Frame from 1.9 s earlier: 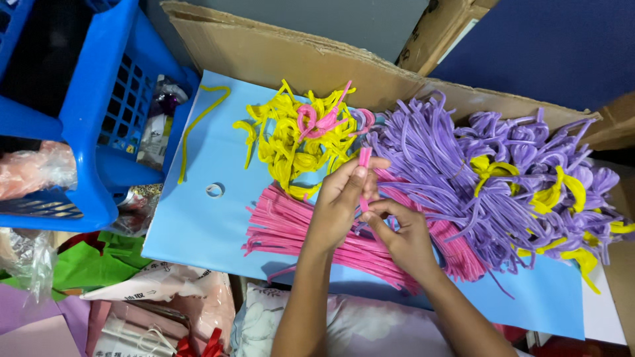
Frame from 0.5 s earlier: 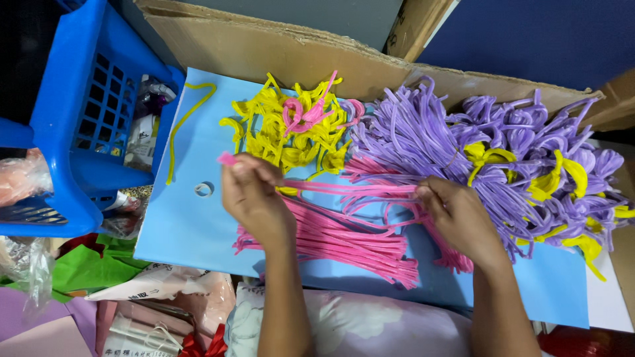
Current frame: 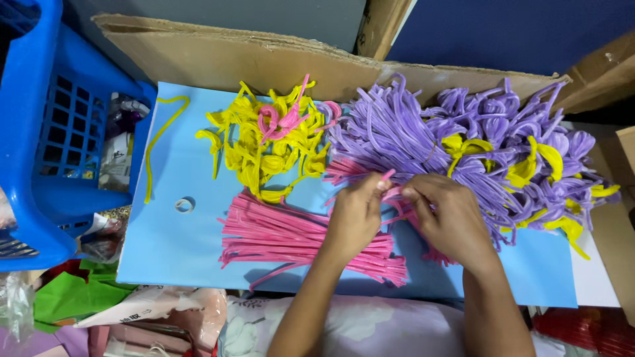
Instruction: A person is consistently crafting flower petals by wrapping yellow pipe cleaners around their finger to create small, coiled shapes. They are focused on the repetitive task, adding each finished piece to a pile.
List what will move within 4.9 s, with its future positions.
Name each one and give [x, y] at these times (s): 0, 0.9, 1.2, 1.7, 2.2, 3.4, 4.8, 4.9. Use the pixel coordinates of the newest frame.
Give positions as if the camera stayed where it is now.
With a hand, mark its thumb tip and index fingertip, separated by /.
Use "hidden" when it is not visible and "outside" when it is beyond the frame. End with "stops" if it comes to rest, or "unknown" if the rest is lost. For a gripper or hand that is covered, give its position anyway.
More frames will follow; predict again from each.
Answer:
folded bunch of pink pipe cleaners: [391, 192] [396, 205] [400, 214] [394, 223] [383, 236] [402, 236] [383, 221] [383, 222]
left hand: [381, 184]/[391, 189] [398, 203]/[393, 228] [405, 209]/[401, 236] [406, 210]/[403, 235] [398, 198]/[405, 217] [409, 231]/[402, 252] [388, 199]/[395, 220] [390, 199]/[395, 221]
right hand: [405, 189]/[404, 202] [428, 198]/[419, 179] [417, 209]/[411, 189] [414, 209]/[416, 208] [403, 194]/[401, 195] [419, 233]/[412, 230] [397, 195]/[400, 198] [394, 196]/[398, 199]

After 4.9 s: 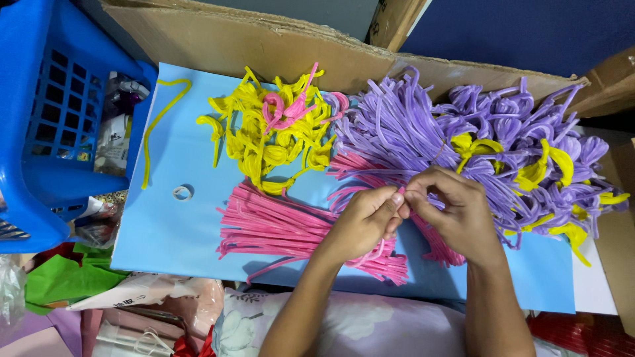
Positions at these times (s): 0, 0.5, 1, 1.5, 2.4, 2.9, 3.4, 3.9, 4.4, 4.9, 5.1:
folded bunch of pink pipe cleaners: [391, 218] [337, 190] [323, 200] [334, 188] [320, 207] [307, 201] [342, 205] [319, 204] [316, 199] [322, 195] [321, 191]
left hand: [399, 194]/[403, 218] [291, 155]/[312, 167] [268, 152]/[279, 169] [317, 160]/[337, 177] [250, 172]/[271, 182] [238, 173]/[258, 182] [305, 156]/[319, 175] [257, 167]/[275, 177] [253, 159]/[270, 169] [265, 147]/[290, 161] [288, 153]/[311, 167]
right hand: [404, 192]/[409, 195] [353, 221]/[357, 183] [353, 215]/[341, 204] [358, 204]/[347, 215] [339, 213]/[345, 242] [347, 212]/[337, 203] [356, 212]/[346, 228] [343, 211]/[346, 240] [350, 209]/[350, 233] [361, 209]/[354, 217] [354, 217]/[352, 217]

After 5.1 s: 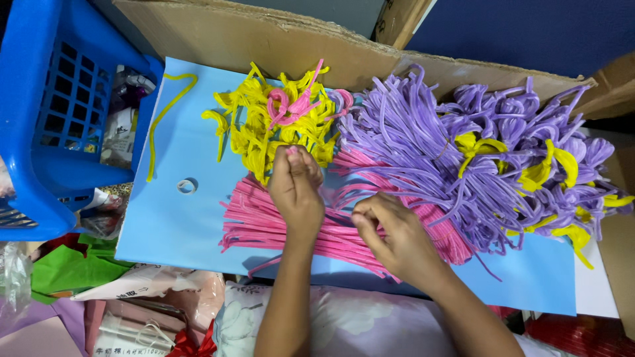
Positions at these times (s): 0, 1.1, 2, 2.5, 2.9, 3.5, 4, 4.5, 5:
folded bunch of pink pipe cleaners: [322, 190] [340, 192] [389, 181] [388, 195] [415, 205] [442, 205] [438, 192] [415, 166] [429, 159]
left hand: [290, 152]/[313, 166] [293, 145]/[312, 157] [387, 176]/[387, 201] [387, 192]/[379, 213] [415, 199]/[409, 222] [433, 216]/[430, 237] [423, 208]/[414, 219] [400, 179]/[410, 190] [349, 219]/[348, 222]
right hand: [355, 216]/[353, 216] [372, 203]/[368, 206] [398, 182]/[398, 183] [393, 192]/[394, 177] [414, 200]/[411, 200] [454, 197]/[449, 201] [458, 181]/[455, 179] [412, 176]/[415, 177] [428, 164]/[426, 173]

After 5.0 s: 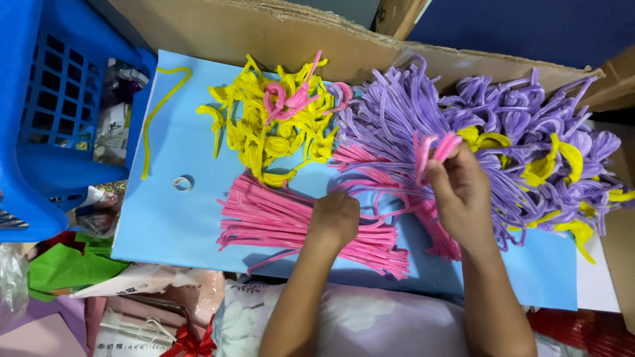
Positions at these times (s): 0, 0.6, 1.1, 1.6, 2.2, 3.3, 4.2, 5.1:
folded bunch of pink pipe cleaners: [433, 154] [381, 200] [501, 164] [425, 183] [440, 175] [427, 195] [423, 202] [359, 159]
single pink pipe cleaner: hidden [363, 202] [419, 173] [452, 151] [475, 162] [474, 198] [442, 185] [365, 155]
left hand: [349, 214]/[349, 217] [357, 201]/[361, 204] [346, 181]/[349, 185] [376, 192]/[383, 188] [374, 199]/[372, 200] [406, 213]/[407, 211] [344, 178]/[336, 195] [254, 143]/[264, 143]
right hand: [431, 158]/[430, 168] [381, 212]/[389, 207] [501, 174]/[500, 178] [431, 193]/[442, 197] [450, 191]/[452, 178] [431, 193]/[432, 196] [423, 193]/[426, 182] [486, 172]/[477, 163]

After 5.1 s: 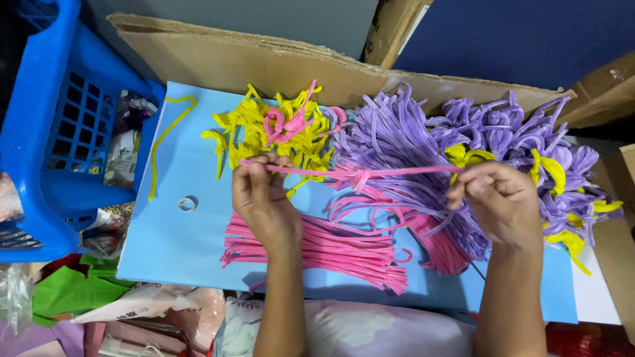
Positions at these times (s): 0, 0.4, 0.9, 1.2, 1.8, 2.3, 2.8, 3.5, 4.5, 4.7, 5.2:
folded bunch of pink pipe cleaners: [352, 178] [364, 202] [347, 201] [338, 206] [375, 192] [384, 198] [393, 205] [368, 208] [369, 196] [363, 209] [354, 218]
single pink pipe cleaner: [357, 174] [364, 197] [348, 193] [320, 195] [375, 189] [377, 177] [387, 185] [328, 185] [321, 191] [319, 198] [320, 204]
left hand: [255, 165]/[264, 165] [285, 165]/[290, 158] [265, 168]/[264, 163] [242, 176]/[237, 175] [277, 171]/[280, 168] [369, 170]/[380, 160] [394, 181]/[402, 170] [288, 171]/[301, 172] [274, 182]/[283, 179] [261, 181]/[270, 178] [268, 176]/[276, 173]
right hand: [470, 187]/[462, 179] [450, 168]/[441, 152] [423, 164]/[414, 168] [390, 246]/[381, 252] [425, 170]/[403, 158] [386, 193]/[380, 210] [386, 198]/[387, 218] [351, 219]/[354, 192] [360, 205]/[370, 199] [359, 218]/[365, 214] [361, 222]/[345, 222]

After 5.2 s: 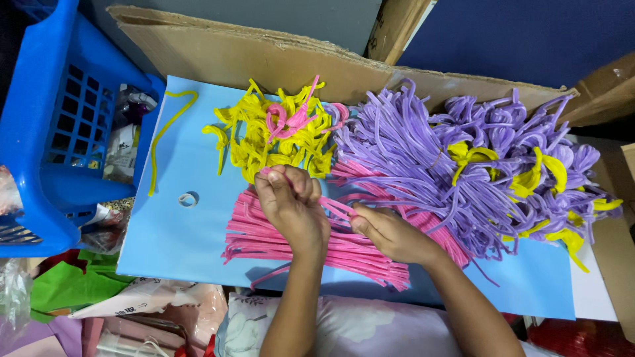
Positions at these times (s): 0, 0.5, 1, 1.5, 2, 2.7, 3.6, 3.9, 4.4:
folded bunch of pink pipe cleaners: [355, 215] [345, 221] [347, 217] [350, 220] [353, 221] [360, 189] [352, 175] [364, 200] [366, 202]
single pink pipe cleaner: [321, 201] [315, 204] [303, 202] [291, 202] [288, 200] [314, 123] [373, 121] [394, 162] [406, 182]
left hand: [270, 173]/[278, 169] [262, 168]/[269, 168] [246, 174]/[250, 173] [225, 173]/[230, 176] [220, 171]/[226, 171] [313, 154]/[317, 131] [349, 180]/[354, 200] [356, 209]/[360, 225] [356, 213]/[358, 217]
right hand: [362, 220]/[346, 219] [349, 222]/[342, 235] [351, 219]/[354, 235] [355, 221]/[360, 238] [357, 218]/[368, 239] [364, 192]/[359, 213] [379, 187]/[382, 182] [372, 200]/[367, 194] [374, 203]/[376, 206]

